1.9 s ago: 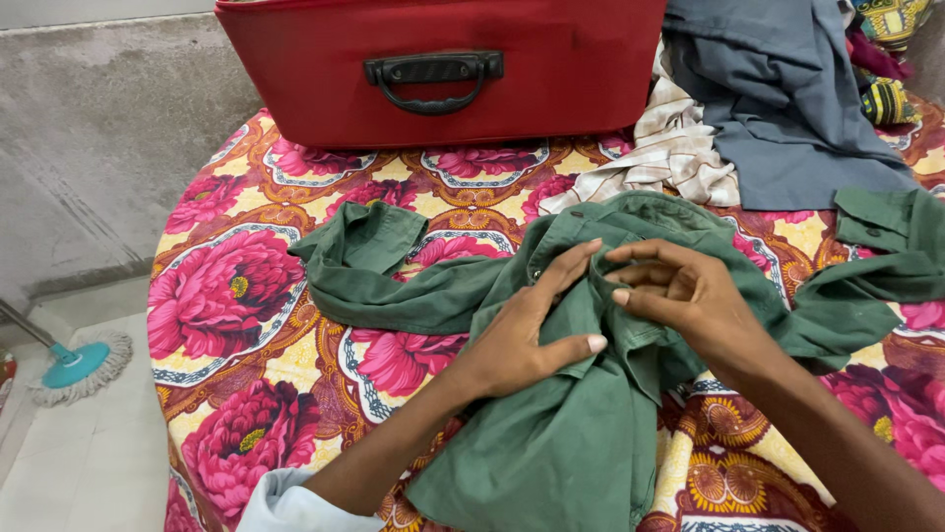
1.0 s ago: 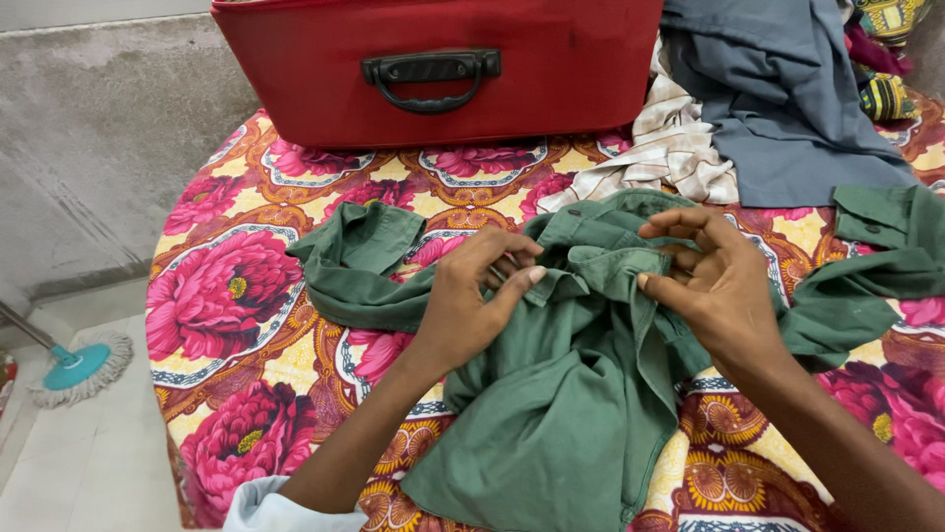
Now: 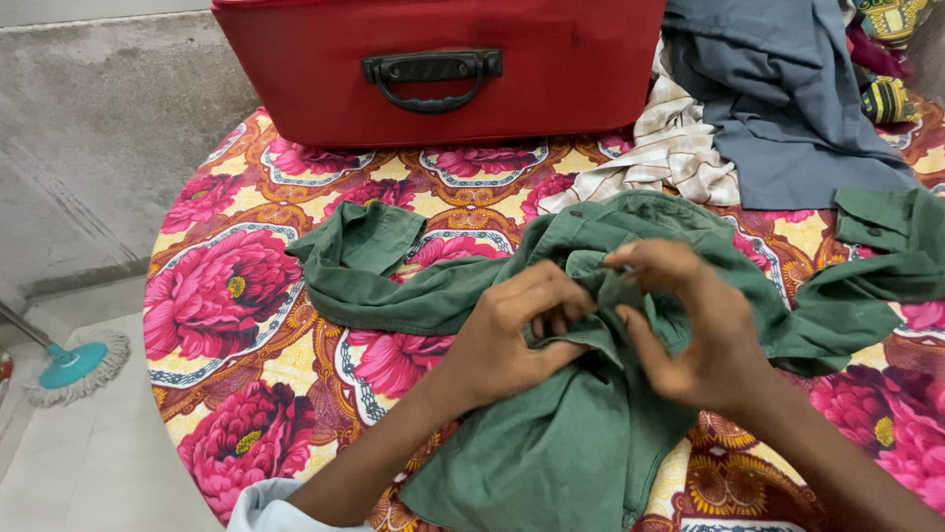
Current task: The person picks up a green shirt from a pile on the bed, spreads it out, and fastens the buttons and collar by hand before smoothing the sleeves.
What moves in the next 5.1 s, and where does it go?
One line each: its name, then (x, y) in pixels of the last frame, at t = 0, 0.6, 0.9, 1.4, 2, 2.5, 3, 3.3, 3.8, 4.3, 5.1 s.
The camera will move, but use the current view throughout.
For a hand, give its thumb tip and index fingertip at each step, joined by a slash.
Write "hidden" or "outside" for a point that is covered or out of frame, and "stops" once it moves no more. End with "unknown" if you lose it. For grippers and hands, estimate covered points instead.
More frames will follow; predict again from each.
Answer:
green button-up shirt: (594, 355) (599, 356) (605, 354) (625, 374) (640, 347) (635, 354) (638, 343) (639, 343) (630, 350) (624, 358) (619, 368)
left hand: (582, 348)/(583, 311) (606, 511)/(634, 499) (584, 379)/(622, 380) (564, 300)/(553, 267) (570, 225)/(576, 206) (537, 207)/(572, 175) (585, 170)/(575, 154) (585, 164)/(549, 144) (607, 207)/(593, 183) (620, 234)/(623, 202) (622, 238)/(625, 221)
right hand: (625, 313)/(633, 253) (622, 293)/(625, 246) (623, 370)/(605, 347) (660, 281)/(659, 266) (693, 274)/(696, 256) (695, 259)/(707, 240) (757, 215)/(766, 214) (785, 212)/(782, 209) (676, 268)/(679, 234) (679, 277)/(671, 249) (675, 299)/(658, 276)

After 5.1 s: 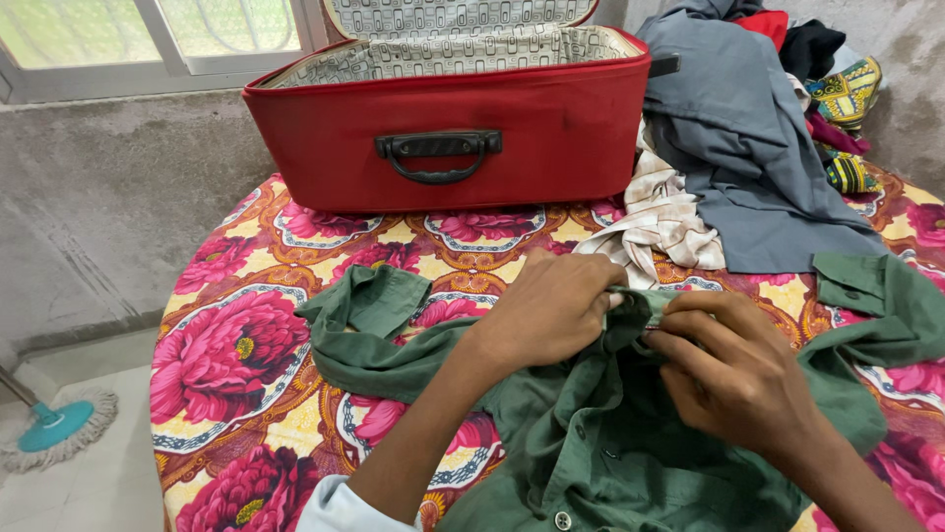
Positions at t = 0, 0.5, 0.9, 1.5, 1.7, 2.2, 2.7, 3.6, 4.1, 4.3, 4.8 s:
left hand: (618, 298)/(619, 283) (643, 304)/(635, 286) (651, 316)/(651, 298) (639, 333)/(640, 301) (637, 331)/(642, 306) (654, 347)/(638, 315) (634, 335)/(612, 322) (564, 303)/(555, 283) (577, 276)/(595, 250) (569, 266)/(596, 251) (587, 260)/(600, 212)
right hand: (670, 355)/(654, 334) (678, 330)/(663, 317) (671, 329)/(673, 312) (675, 324)/(667, 298) (676, 316)/(671, 297) (670, 320)/(668, 300) (695, 303)/(671, 277) (692, 319)/(692, 297) (713, 289)/(737, 255) (724, 279)/(768, 237) (736, 279)/(752, 253)

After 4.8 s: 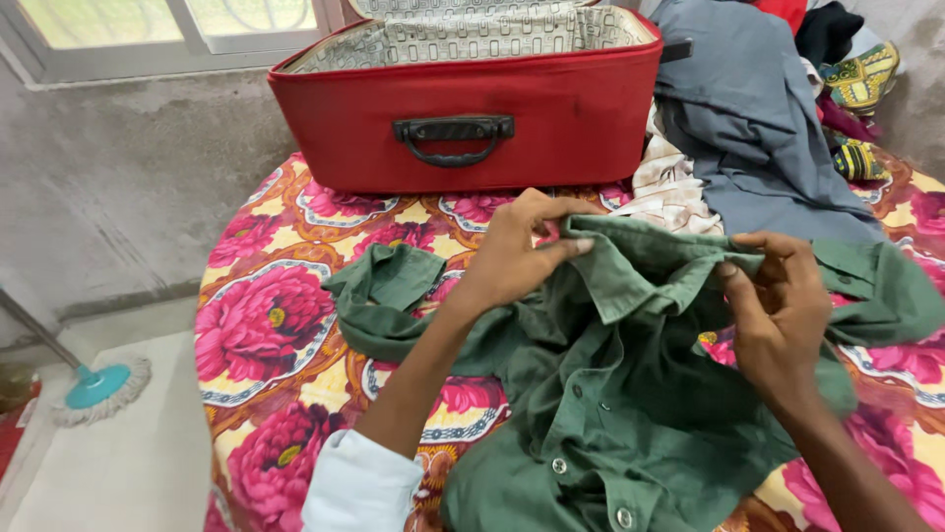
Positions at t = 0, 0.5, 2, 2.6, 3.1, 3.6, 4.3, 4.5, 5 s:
green button-up shirt: (620, 387) (628, 348) (595, 328) (595, 339) stops
left hand: (589, 248)/(602, 204) (563, 169)/(567, 150) (602, 226)/(602, 222) (630, 277)/(658, 260) (631, 269)/(645, 261) (636, 265)/(647, 250) (653, 244)/(655, 229) (661, 251)/(661, 224) (661, 275)/(659, 237)
right hand: (727, 268)/(744, 244) (683, 187)/(706, 159) (683, 259)/(676, 252) (746, 345)/(750, 334) (731, 362)/(728, 359) (714, 374)/(702, 348) (708, 361)/(711, 330) (716, 352)/(712, 340) (824, 294)/(834, 283)

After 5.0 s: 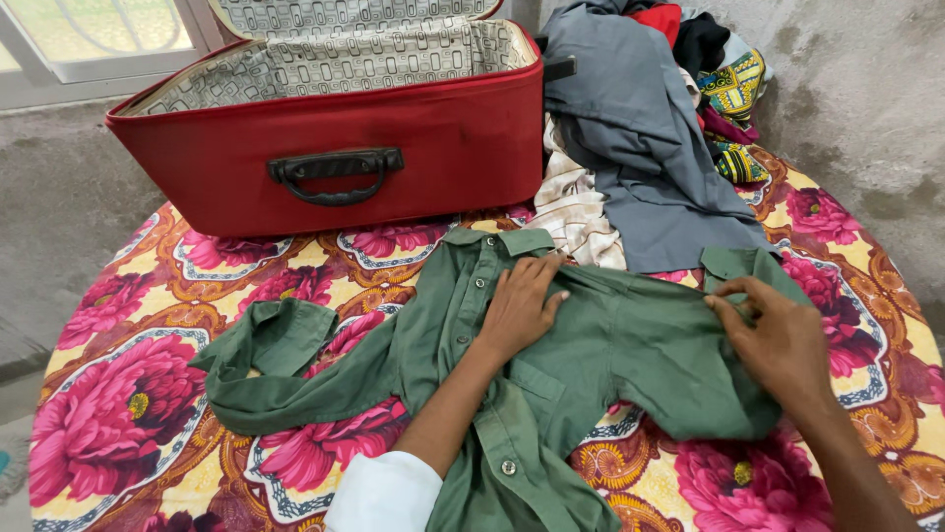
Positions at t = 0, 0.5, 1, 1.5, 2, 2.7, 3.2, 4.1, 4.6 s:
left hand: (565, 297)/(560, 258) (563, 272)/(570, 262) (565, 260)/(570, 257) (569, 274)/(575, 263) (682, 325)/(694, 317) (614, 270)/(618, 264) (620, 274)/(626, 267) (653, 299)/(665, 289) (693, 320)/(698, 309)
right hand: (713, 304)/(722, 292) (701, 338)/(705, 327) (701, 339)/(708, 325) (714, 321)/(715, 308) (781, 367)/(740, 336) (861, 319)/(863, 316) (915, 284)/outside (779, 342)/(786, 333) (786, 360)/(787, 326)

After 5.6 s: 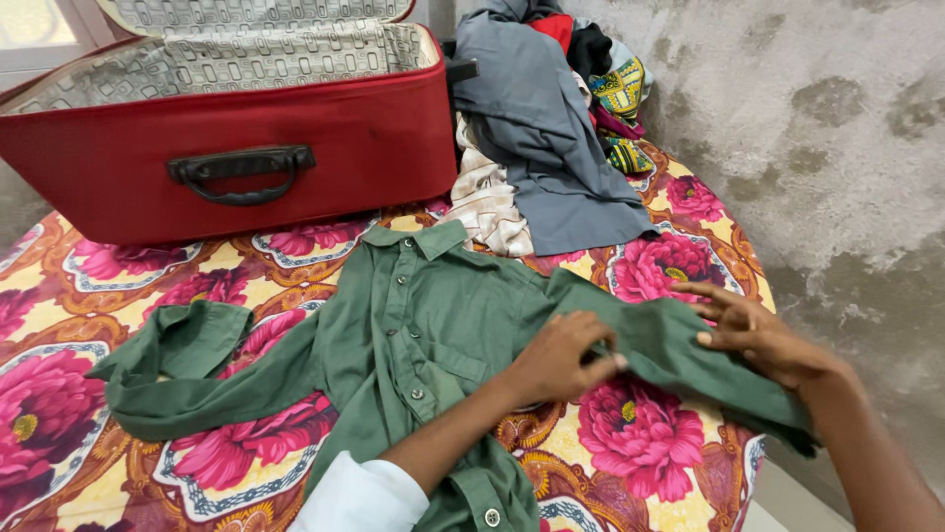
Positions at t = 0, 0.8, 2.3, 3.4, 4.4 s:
green button-up shirt: (436, 355) (433, 354) (438, 358) (443, 370) (452, 341)
left hand: (616, 366)/(606, 349) (605, 356)/(593, 352) (619, 424)/(630, 411) (458, 306)/(451, 281) (351, 298)/(366, 282)
right hand: (701, 344)/(678, 286) (748, 427)/(693, 344) (726, 369)/(723, 360) (521, 289)/(522, 268) (366, 250)/(379, 231)

